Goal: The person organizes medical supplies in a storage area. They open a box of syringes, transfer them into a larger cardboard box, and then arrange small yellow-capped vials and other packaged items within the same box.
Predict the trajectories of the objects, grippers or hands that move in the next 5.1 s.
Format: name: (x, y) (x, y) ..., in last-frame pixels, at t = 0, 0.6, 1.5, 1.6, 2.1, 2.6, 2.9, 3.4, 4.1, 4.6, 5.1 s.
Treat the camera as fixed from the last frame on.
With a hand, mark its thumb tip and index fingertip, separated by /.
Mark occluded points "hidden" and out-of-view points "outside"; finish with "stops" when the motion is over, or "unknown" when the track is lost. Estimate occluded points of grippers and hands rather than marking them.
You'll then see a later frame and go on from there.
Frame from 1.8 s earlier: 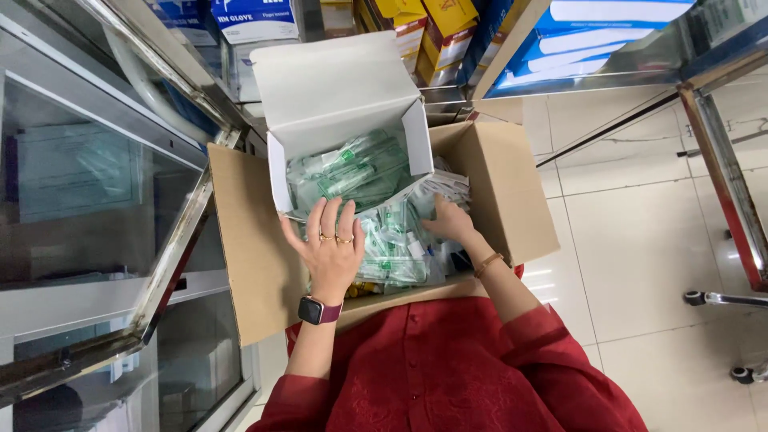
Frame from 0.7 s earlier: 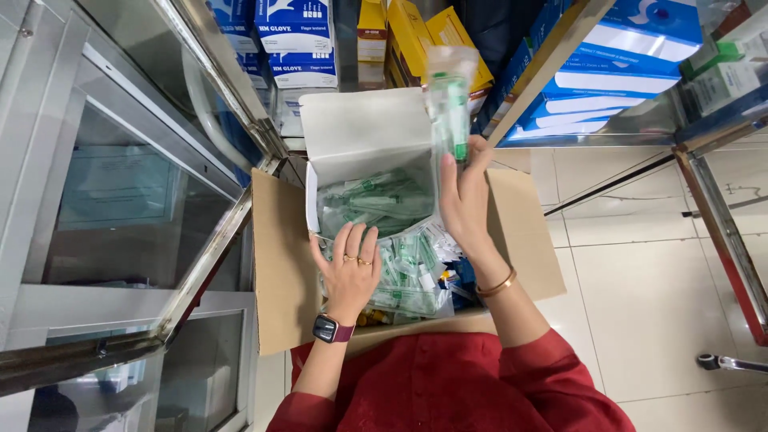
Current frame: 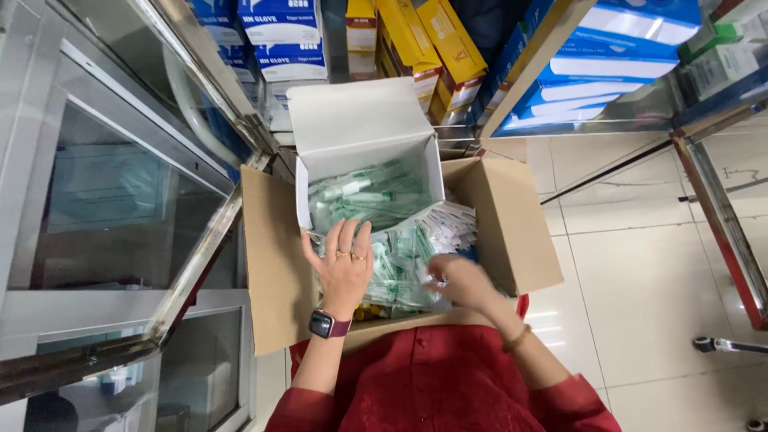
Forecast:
white syringe box with open lid: (366, 178) (369, 179) (366, 178) (367, 177) (351, 180) (377, 179) (430, 175) (429, 176) (434, 171) (429, 166) (429, 166)
wrapped green syringe: hidden hidden hidden hidden (414, 256) (455, 151) hidden hidden hidden hidden hidden
wrapped green syringe: hidden hidden hidden hidden hidden hidden hidden hidden (329, 216) (449, 150) (420, 171)
left hand: (366, 241)/(368, 224) (369, 241)/(368, 223) (369, 241)/(369, 225) (371, 240)/(370, 225) (351, 240)/(347, 244) (379, 238)/(377, 241) (415, 232)/(414, 237) (371, 224)/(359, 212) (326, 246)/(327, 241) (410, 186)/(414, 145) (343, 302)/(342, 282)
right hand: (426, 285)/(431, 268) (422, 281)/(420, 277) (450, 173)/(455, 175) (445, 209)/(449, 209) (415, 236)/(430, 220) (481, 192)/(485, 165) (459, 180)/(489, 134) (500, 195)/(494, 190) (492, 194)/(511, 169) (437, 254)/(442, 252) (382, 273)/(394, 249)

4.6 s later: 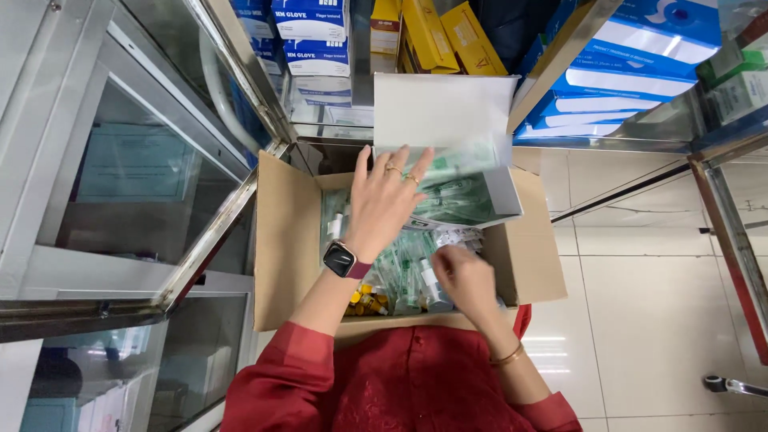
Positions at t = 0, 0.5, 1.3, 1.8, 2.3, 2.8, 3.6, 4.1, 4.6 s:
wrapped green syringe: (458, 158) (429, 177) hidden hidden hidden hidden hidden hidden hidden
wrapped green syringe: hidden (333, 254) (432, 176) hidden hidden hidden hidden hidden hidden
wrapped green syringe: hidden (377, 246) (583, 221) (400, 184) (399, 177) hidden hidden hidden hidden
wrapped green syringe: hidden hidden hidden hidden (323, 209) (355, 205) (410, 186) hidden hidden
wrapped green syringe: hidden hidden hidden hidden hidden (332, 180) (373, 176) (435, 176) hidden
left hand: (414, 188)/(421, 149) (340, 298)/(341, 278) (421, 198)/(434, 191) (334, 236)/(327, 221) (344, 231)/(328, 210) (331, 225)/(321, 187) (363, 219)/(355, 188) (419, 165)/(426, 163) (384, 212)/(387, 195)
right hand: (436, 259)/(441, 258) (381, 274)/(396, 252) (576, 225)/(572, 209) (422, 179)/(402, 169) (406, 189)/(404, 159) (446, 199)/(440, 194) (428, 194)/(417, 179) (443, 225)/(444, 209) (387, 287)/(421, 247)

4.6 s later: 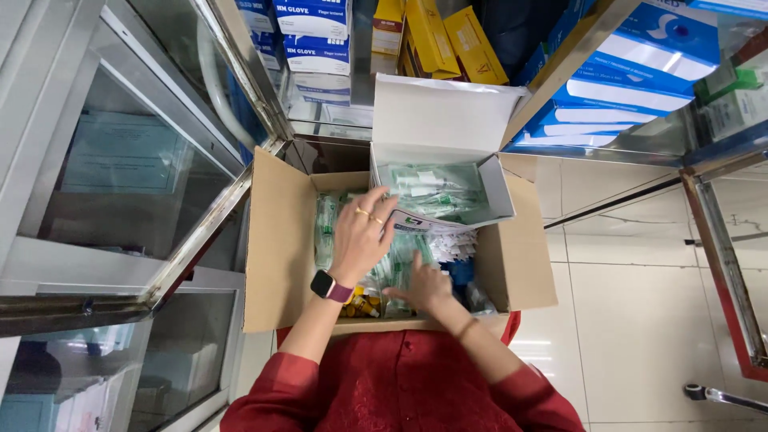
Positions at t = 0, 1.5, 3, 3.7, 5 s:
wrapped green syringe: (408, 258) (415, 185) hidden hidden hidden
wrapped green syringe: hidden hidden (410, 185) (433, 185) hidden
wrapped green syringe: hidden hidden hidden (378, 271) (411, 170)
left hand: (394, 215)/(397, 199) (396, 228)/(400, 207) (377, 222)/(374, 204) (370, 288)/(371, 271) (354, 227)/(321, 208)
right hand: (389, 290)/(425, 252) (451, 204)/(436, 185) (445, 195)/(436, 176) (442, 254)/(434, 240) (444, 197)/(439, 186)

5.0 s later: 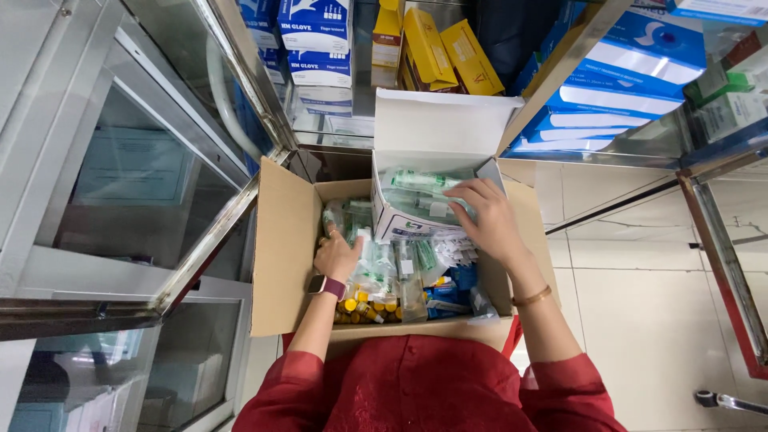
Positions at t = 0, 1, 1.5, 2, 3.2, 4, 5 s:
wrapped green syringe: (336, 226) (447, 195) (420, 183) (420, 181) hidden hidden hidden
wrapped green syringe: hidden hidden (367, 231) (348, 230) hidden hidden hidden
wrapped green syringe: hidden hidden hidden hidden (396, 190) (427, 184) hidden
left hand: (363, 239)/(329, 222) (399, 262)/(394, 232) (376, 253)/(357, 236) (344, 261)/(342, 235) (389, 250)/(386, 240) (350, 265)/(348, 255) (360, 256)/(340, 237)
right hand: (453, 206)/(448, 196) (456, 199)/(459, 199) (447, 185)/(446, 183) (442, 206)/(440, 196) (414, 220)/(407, 188) (447, 191)/(446, 172) (446, 198)/(440, 177)

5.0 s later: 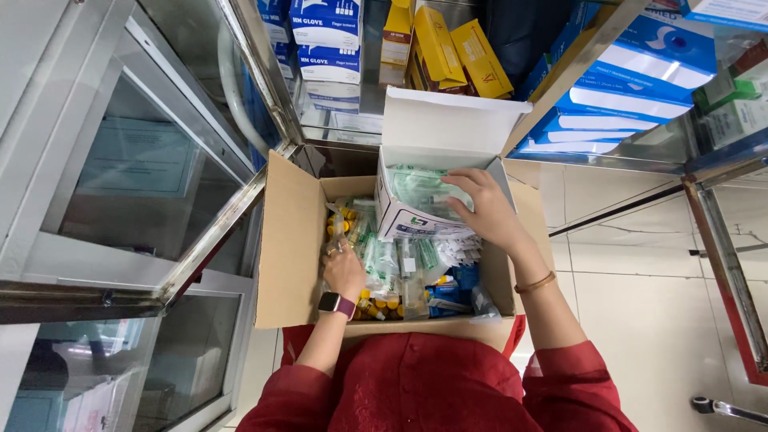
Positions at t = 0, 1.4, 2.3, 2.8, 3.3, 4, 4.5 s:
wrapped green syringe: hidden (366, 205) (423, 186) hidden hidden hidden hidden
wrapped green syringe: hidden (337, 211) (352, 216) (457, 179) (444, 175) (444, 175) hidden
wrapped green syringe: hidden hidden hidden hidden hidden (337, 237) (494, 176)
left hand: (359, 256)/(339, 237) (353, 244)/(349, 227) (365, 242)/(361, 223) (442, 167)/(457, 152) (388, 204)/(388, 203) (352, 258)/(345, 223) (458, 188)/(472, 181)
right hand: (448, 201)/(442, 180) (444, 182)/(440, 145) (447, 197)/(438, 175) (455, 215)/(450, 192) (436, 292)/(443, 286) (420, 303)/(435, 297) (422, 304)/(438, 294)

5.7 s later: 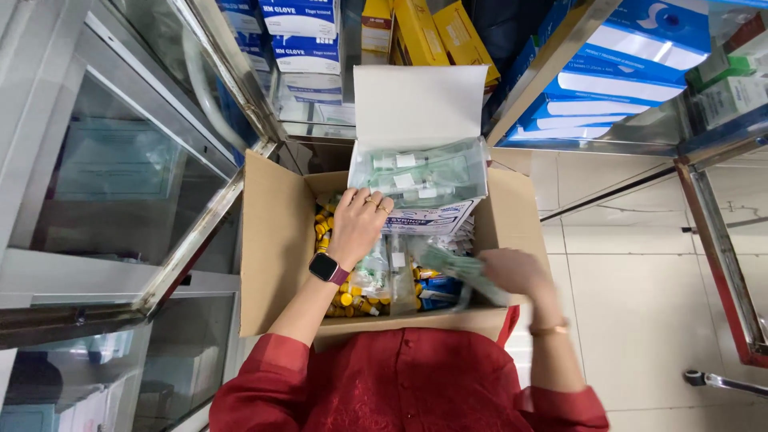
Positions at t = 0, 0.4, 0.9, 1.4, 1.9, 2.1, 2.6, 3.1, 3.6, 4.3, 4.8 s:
bunch of wrapped green syringes: (456, 268) (449, 191) (403, 164) (410, 162) (410, 162) (410, 162) (410, 162) (410, 162) (410, 162) (410, 162) hidden
wrapped green syringe: (398, 264) (398, 264) (398, 264) (401, 256) (456, 251) (420, 219) (392, 202) hidden hidden hidden hidden
wrapped green syringe: hidden hidden hidden hidden hidden hidden hidden hidden (344, 267) (448, 175) (432, 191)
wrapped green syringe: hidden hidden hidden hidden hidden hidden hidden hidden hidden (326, 219) (423, 166)
left hand: (377, 211)/(384, 205) (377, 219)/(384, 212) (374, 225)/(377, 222) (369, 225)/(375, 218) (375, 222)/(382, 212) (378, 225)/(376, 208) (370, 254)/(343, 237) (385, 267)/(344, 231) (346, 289)/(334, 272) (347, 235)/(354, 222) (396, 177)/(405, 164)
right hand: (485, 265)/(484, 263) (512, 199)/(502, 180) (445, 172)/(437, 157) (398, 266)/(414, 238) (477, 261)/(468, 260) (489, 209)/(477, 212) (421, 212)/(407, 193) (399, 228)/(390, 189) (415, 220)/(423, 204) (428, 198)/(433, 181) (441, 200)/(434, 191)

